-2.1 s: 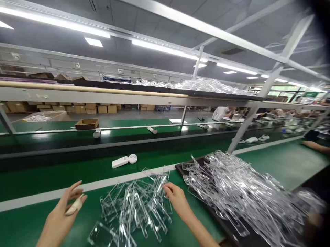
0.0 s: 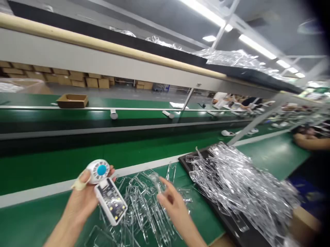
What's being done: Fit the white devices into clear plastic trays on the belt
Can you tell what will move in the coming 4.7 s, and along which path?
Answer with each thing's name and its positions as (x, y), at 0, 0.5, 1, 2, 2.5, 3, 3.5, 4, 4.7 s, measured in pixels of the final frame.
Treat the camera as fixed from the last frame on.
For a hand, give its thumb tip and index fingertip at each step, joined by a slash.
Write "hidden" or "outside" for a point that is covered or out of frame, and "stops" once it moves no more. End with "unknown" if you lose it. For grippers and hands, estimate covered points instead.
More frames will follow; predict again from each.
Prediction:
white handheld fan device: (106, 190) (124, 192) (123, 180) hidden hidden hidden hidden hidden hidden
clear plastic tray cover: (155, 183) (136, 196) (129, 190) hidden hidden hidden hidden hidden hidden
left hand: (91, 169)/(99, 165) (111, 167)/(119, 165) (117, 166)/(124, 161) unknown
right hand: (160, 192)/(161, 179) (134, 206)/(136, 183) (131, 203)/(134, 177) (209, 223)/(199, 226) outside outside outside outside outside

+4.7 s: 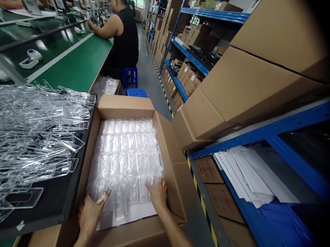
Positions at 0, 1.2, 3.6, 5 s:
bunch of bagged clear trays: (125, 196) (111, 201) hidden hidden
left hand: (108, 188)/(90, 191) (115, 191)/(108, 188) unknown
right hand: (150, 186)/(159, 178) (115, 190)/(117, 185) unknown

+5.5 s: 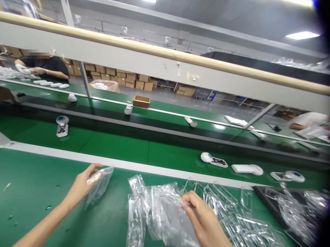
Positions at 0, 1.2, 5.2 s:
white handheld fan device: (213, 160) (213, 160) (165, 165)
bunch of bagged clear trays: (165, 215) (157, 219) (164, 190)
small clear plastic bag: (100, 185) (128, 175) hidden
left hand: (102, 174)/(103, 168) (126, 171)/(125, 173) (162, 149)/(156, 146)
right hand: (186, 200)/(184, 208) (176, 206)/(170, 214) (168, 173)/(172, 160)

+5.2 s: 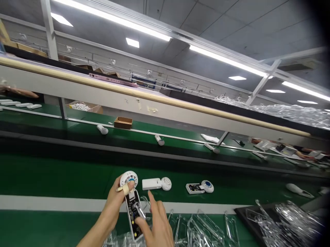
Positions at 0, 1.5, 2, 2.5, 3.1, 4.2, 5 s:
white handheld fan device: (132, 202) (87, 179) (76, 166) (76, 166) (76, 166) hidden hidden
white handheld fan device: (157, 184) (157, 184) (127, 171) (130, 179) (126, 219) (116, 169) (63, 173)
white handheld fan device: (200, 187) (200, 187) (200, 187) (200, 187) (200, 187) (200, 187) (134, 183)
clear plastic tray cover: (143, 213) (93, 188) (76, 171) (76, 171) (76, 171) hidden hidden
clear plastic tray cover: hidden hidden hidden (147, 190) hidden (120, 177) (61, 179)
clear plastic tray cover: hidden hidden hidden hidden hidden (153, 231) (173, 219)
left hand: (132, 180)/(129, 175) (94, 173)/(93, 175) (123, 179)/(123, 166) (124, 168)/(127, 167) (116, 186)/(125, 184) (108, 170)/(104, 172) (133, 194)/(137, 182)
right hand: (138, 212)/(145, 192) (102, 215)/(101, 215) unknown

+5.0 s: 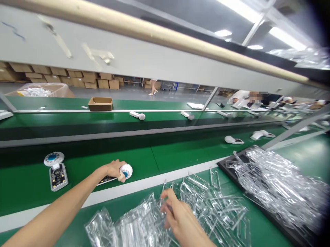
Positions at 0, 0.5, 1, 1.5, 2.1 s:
clear plastic tray cover: (166, 196) (132, 194) (120, 216) (127, 215) (130, 213)
left hand: (124, 179)/(126, 166) (109, 156)/(113, 161) (115, 176)/(111, 168) (123, 197)/(125, 179) (131, 216)/(126, 202)
right hand: (168, 210)/(158, 197) (140, 208)/(135, 190) (129, 237)/(124, 211) (129, 221)/(134, 191) (147, 182)/(135, 204)

